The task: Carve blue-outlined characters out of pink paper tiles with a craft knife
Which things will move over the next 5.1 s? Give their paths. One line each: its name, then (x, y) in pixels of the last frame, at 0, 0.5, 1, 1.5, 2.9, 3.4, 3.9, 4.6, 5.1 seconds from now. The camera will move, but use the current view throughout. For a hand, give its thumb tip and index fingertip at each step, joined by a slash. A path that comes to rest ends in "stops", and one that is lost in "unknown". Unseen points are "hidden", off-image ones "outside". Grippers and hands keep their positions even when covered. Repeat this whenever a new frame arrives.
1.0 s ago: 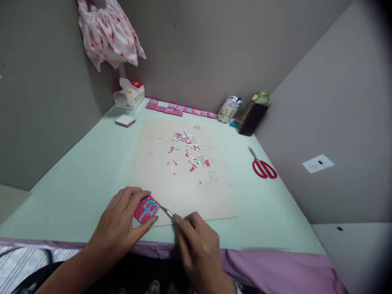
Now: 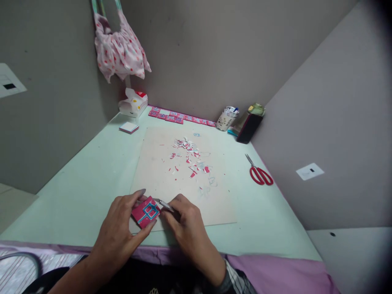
pink paper tile with blue-outlined character: (146, 212) (147, 212) (149, 214) (149, 212) (148, 213) (148, 213) (147, 213) (148, 211) (134, 200)
silver craft knife: (170, 209) (167, 207) (193, 200) (176, 224) (179, 221) (173, 227) (174, 226) (169, 212) (163, 206)
left hand: (150, 214)/(144, 191) (150, 214)/(144, 188) (157, 223)/(153, 197) (160, 221)/(150, 199) (150, 212)/(151, 203) (150, 213)/(151, 204) (150, 212)/(151, 203) (150, 214)/(149, 193) (133, 207)/(125, 181)
right hand: (166, 211)/(163, 218) (171, 211)/(167, 215) (197, 206)/(187, 192) (181, 229)/(173, 217) (184, 228)/(177, 216) (179, 232)/(171, 220) (179, 230)/(171, 219) (164, 212)/(164, 203) (164, 203)/(155, 207)

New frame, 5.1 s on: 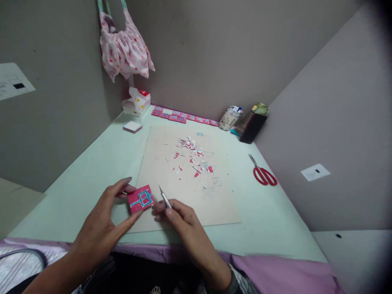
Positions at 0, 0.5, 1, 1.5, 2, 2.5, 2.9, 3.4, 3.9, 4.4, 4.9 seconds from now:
pink paper tile with blue-outlined character: (140, 199) (149, 204) (150, 206) (149, 209) (150, 210) (150, 210) (150, 210) (149, 210) (150, 208) (152, 208) (121, 205)
silver craft knife: (169, 206) (196, 196) (185, 215) (175, 223) (174, 225) (172, 224) (172, 223) (173, 219) (181, 204) (190, 192) (177, 189)
left hand: (139, 206)/(131, 180) (147, 213)/(147, 188) (153, 214)/(150, 192) (156, 218)/(151, 195) (157, 219)/(151, 196) (157, 218)/(151, 198) (158, 218)/(151, 199) (158, 217)/(152, 199) (155, 216)/(150, 191) (151, 214)/(148, 189) (116, 193)/(110, 171)
right hand: (170, 203)/(161, 206) (192, 196)/(187, 195) (186, 217)/(177, 204) (177, 226)/(165, 214) (175, 225)/(164, 213) (177, 228)/(163, 221) (178, 228)/(165, 214) (182, 226)/(167, 211) (180, 205)/(174, 193) (183, 194)/(177, 193) (169, 174)/(164, 177)

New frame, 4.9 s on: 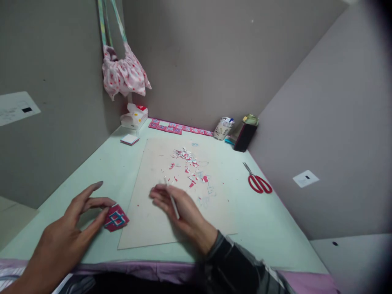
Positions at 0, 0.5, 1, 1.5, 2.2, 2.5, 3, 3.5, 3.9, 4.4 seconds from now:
pink paper tile with blue-outlined character: (115, 218) (122, 214) (157, 163) (174, 156) (183, 170) (185, 173) stops
silver craft knife: (172, 200) (197, 195) (195, 165) (197, 174) (209, 162) (208, 163) (212, 168) (210, 180) (208, 182) (208, 183)
left hand: (111, 206)/(106, 183) (120, 222)/(122, 197) (151, 154)/(160, 161) (172, 148)/(179, 155) (190, 165)/(195, 171) (189, 168)/(193, 171) (186, 177)/(187, 170) (190, 178)/(188, 169) (188, 178)/(187, 169) (187, 179)/(187, 169)
right hand: (164, 185)/(159, 188) (189, 193)/(186, 197) (187, 163)/(187, 165) (193, 159)/(186, 171) (208, 154)/(200, 158) (207, 159)/(204, 154) (203, 166)/(198, 165) (196, 172)/(197, 175) stops

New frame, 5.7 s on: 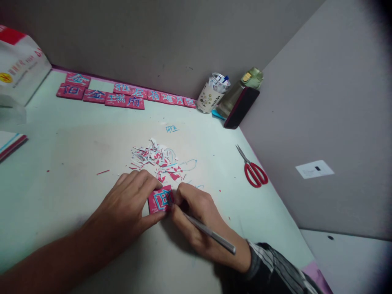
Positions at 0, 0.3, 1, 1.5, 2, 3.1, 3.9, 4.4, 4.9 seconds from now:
silver craft knife: (203, 228) (204, 227) (204, 206) (204, 206) (205, 214) (199, 245) (205, 227) (205, 224) (204, 222)
left hand: (163, 202)/(160, 194) (163, 203)/(160, 194) (165, 206)/(161, 193) (165, 208)/(161, 193) (153, 213)/(164, 193) (155, 205)/(167, 196) (156, 195)/(162, 202) (161, 197)/(161, 202) (157, 195)/(157, 201)
right hand: (174, 209)/(184, 213) (174, 209)/(184, 214) (176, 200)/(183, 206) (176, 201)/(184, 206) (174, 208)/(185, 212) (177, 219)/(174, 226) (178, 213)/(185, 218) (178, 211)/(185, 216) (178, 211)/(184, 215)

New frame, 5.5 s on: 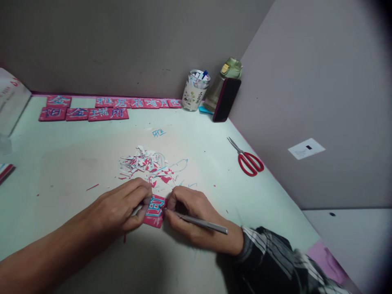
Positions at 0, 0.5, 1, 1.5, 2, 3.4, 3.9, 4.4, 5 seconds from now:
pink paper tile with blue-outlined character: (153, 211) (153, 211) (153, 212) (153, 211) hidden (160, 209) (161, 210) (161, 210) (162, 216)
silver craft knife: (195, 220) (195, 217) (195, 219) (195, 219) (195, 220) (203, 219) (202, 211) (203, 209) (203, 215)
left hand: (140, 202)/(147, 206) (152, 201)/(162, 191) (151, 197)/(162, 181) (146, 200)/(159, 189) unknown
right hand: (168, 213)/(174, 216) (168, 214)/(175, 215) (166, 214)/(176, 216) (167, 213)/(174, 215) (167, 213)/(173, 214) (169, 209)/(180, 215) (170, 204)/(180, 210) (172, 205)/(182, 210) (168, 211)/(180, 214)

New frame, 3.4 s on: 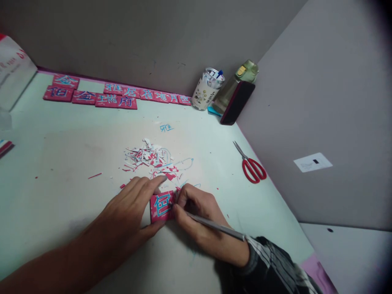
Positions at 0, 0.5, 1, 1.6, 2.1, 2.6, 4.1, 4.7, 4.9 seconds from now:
silver craft knife: (208, 222) (208, 213) (208, 212) (208, 218) (209, 218) (211, 236) stops
left hand: (162, 207)/(167, 180) (160, 210)/(169, 182) (160, 208)/(170, 184) (155, 217)/(168, 184) (157, 217)/(167, 184) (157, 213)/(166, 188) stops
right hand: (173, 208)/(185, 215) (174, 203)/(185, 210) (176, 204)/(186, 210) (172, 209)/(184, 214) (172, 211)/(185, 216) (175, 213)/(185, 223) (174, 217)/(184, 223) stops

